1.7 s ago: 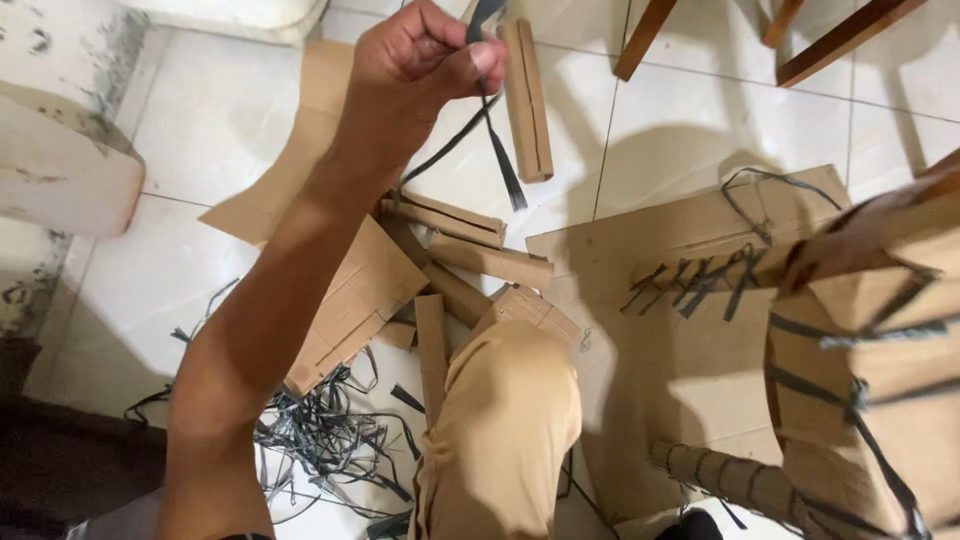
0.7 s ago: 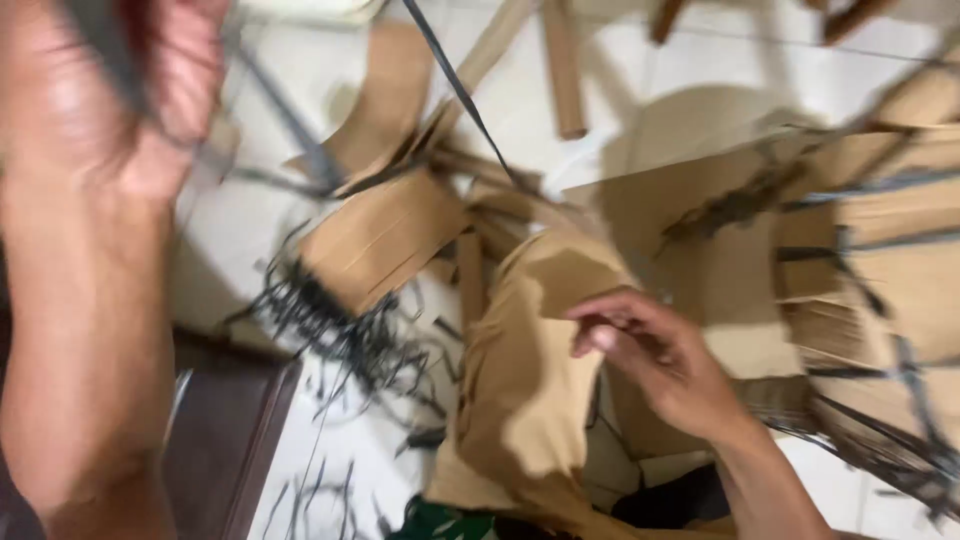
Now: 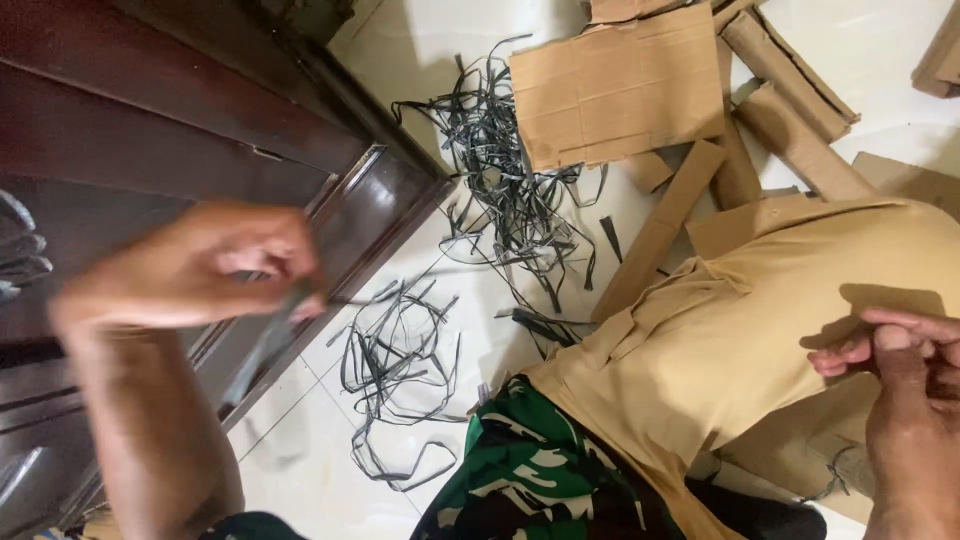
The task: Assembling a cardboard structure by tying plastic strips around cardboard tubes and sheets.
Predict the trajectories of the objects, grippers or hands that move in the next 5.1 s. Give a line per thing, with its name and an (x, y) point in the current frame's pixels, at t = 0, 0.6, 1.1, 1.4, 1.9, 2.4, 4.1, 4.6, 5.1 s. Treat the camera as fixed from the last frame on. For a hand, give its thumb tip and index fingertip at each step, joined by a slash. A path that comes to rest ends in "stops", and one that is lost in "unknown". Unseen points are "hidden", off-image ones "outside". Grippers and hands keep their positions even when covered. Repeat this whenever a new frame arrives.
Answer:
long dark plastic strip: (285, 322) (341, 336) (610, 231) (684, 400) (693, 325) (692, 329) outside outside outside
small tangle of plastic strips: (402, 372) (402, 372) (402, 372) (402, 372) (402, 372) (405, 332) (569, 267) (569, 267) hidden
left hand: (290, 305)/(301, 302) (330, 326)/(326, 330) (643, 389)/(630, 376) (646, 454)/(645, 426) (393, 447)/(412, 478) (399, 330)/(388, 365) outside (772, 121)/(786, 114) (744, 167)/(778, 154)
right hand: (900, 316)/(879, 306) outside/(935, 308) unknown

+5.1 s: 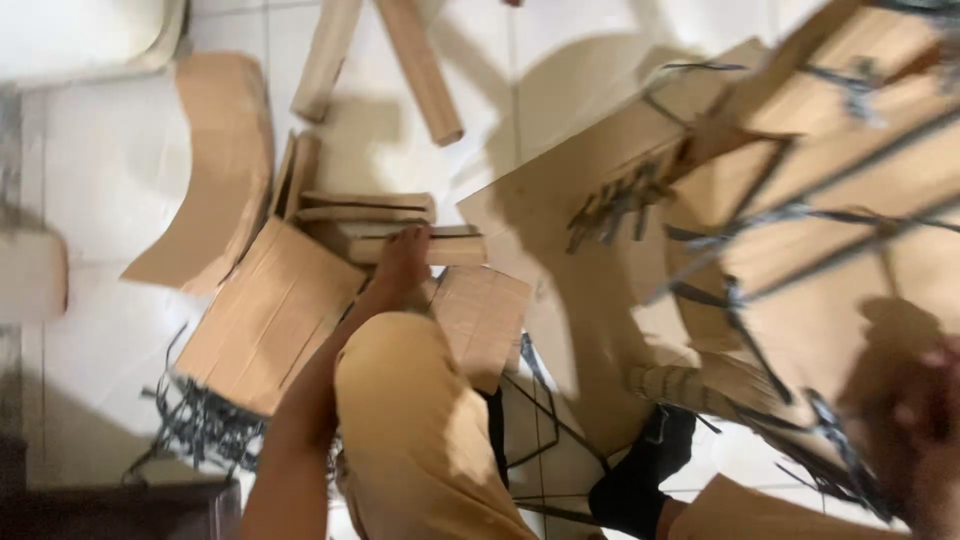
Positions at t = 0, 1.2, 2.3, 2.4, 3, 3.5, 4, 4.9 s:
long dark plastic strip: (795, 210) hidden hidden hidden (852, 416) (949, 447) (936, 425) (952, 307)
cardboard tube with blue lining: (420, 246) outside (782, 345) (740, 270) (568, 317) (572, 348) (545, 326) (380, 133)
wooden chair wrapped in cardboard: (840, 240) (901, 244) (845, 205) (883, 191) (678, 130) (704, 165) (694, 161) (594, 75)
left hand: (422, 258)/(430, 234) (883, 473)/(760, 368) (759, 247)/(670, 210) (668, 199)/(639, 175) (478, 282)/(470, 269) (565, 311)/(514, 277) (572, 311)/(547, 279) (302, 88)/(253, 120)

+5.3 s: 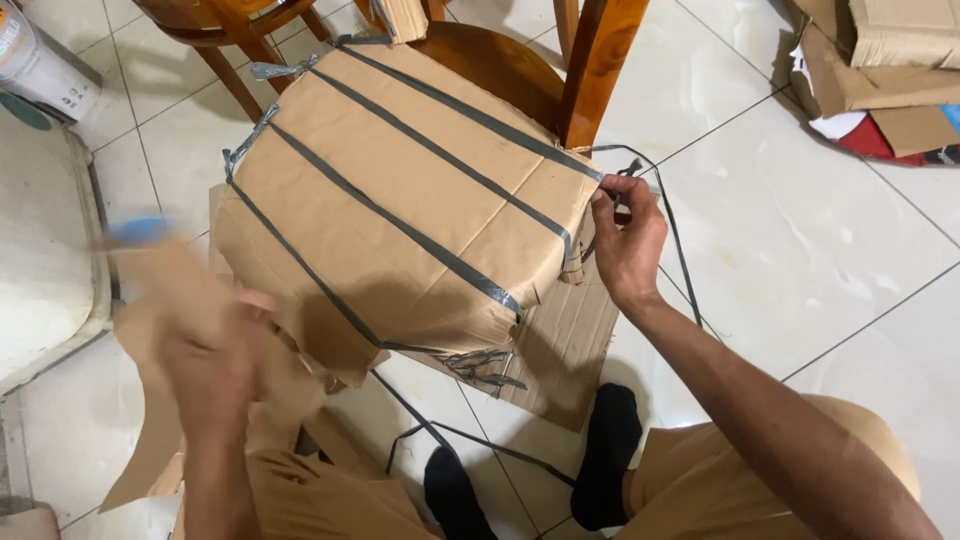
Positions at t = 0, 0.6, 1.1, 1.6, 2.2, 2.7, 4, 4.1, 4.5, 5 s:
long dark plastic strip: (675, 240) (683, 240) (683, 257) (674, 255) (664, 279) (678, 309) (670, 285) (709, 386) (742, 157) (743, 140)
cardboard tube with blue lining: (202, 315) (468, 314) (471, 310) (465, 310) (471, 393) (449, 362) (526, 237) (558, 207) (620, 152) (639, 116)
wooden chair wrapped in cardboard: (413, 195) (413, 196) (409, 195) (411, 208) (440, 208) (434, 189) (377, 167) stops
left hand: (260, 314)/(253, 308) (505, 337)/(469, 303) (499, 331)/(463, 300) (491, 334)/(455, 301) (489, 378)/(448, 370) (472, 352)/(416, 338) (526, 340)/(532, 175) (545, 313)/(545, 148) (626, 206)/(549, 58) (639, 191)/(606, 116)
right hand: (596, 196)/(598, 190) (606, 203)/(609, 201) (608, 196)/(610, 191) (594, 202)/(599, 210) (603, 116)/(617, 84) (593, 119)/(616, 104) (531, 325)/(559, 225) (561, 293)/(611, 225) (614, 210)/(684, 185) (683, 114)/(661, 114)

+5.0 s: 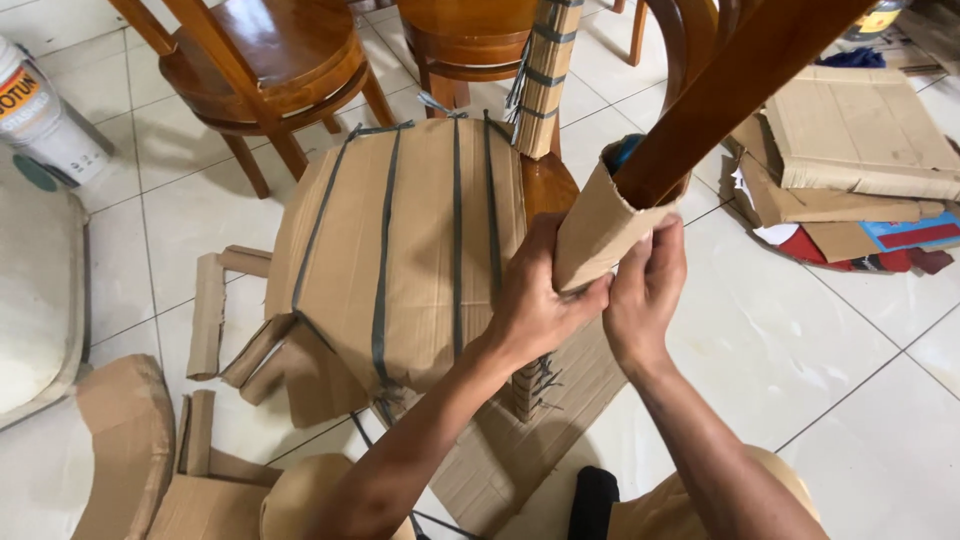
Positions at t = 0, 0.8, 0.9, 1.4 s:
long dark plastic strip: (687, 247) (684, 225) (673, 229) (624, 244)
cardboard tube with blue lining: (612, 222) (595, 206) stops
left hand: (613, 278)/(587, 220) (574, 245)/(552, 208) (584, 259)/(558, 209) (600, 250)/(569, 214)
right hand: (644, 224)/(628, 223) (545, 235)/(614, 182) (550, 233)/(595, 185) (547, 239)/(606, 185)

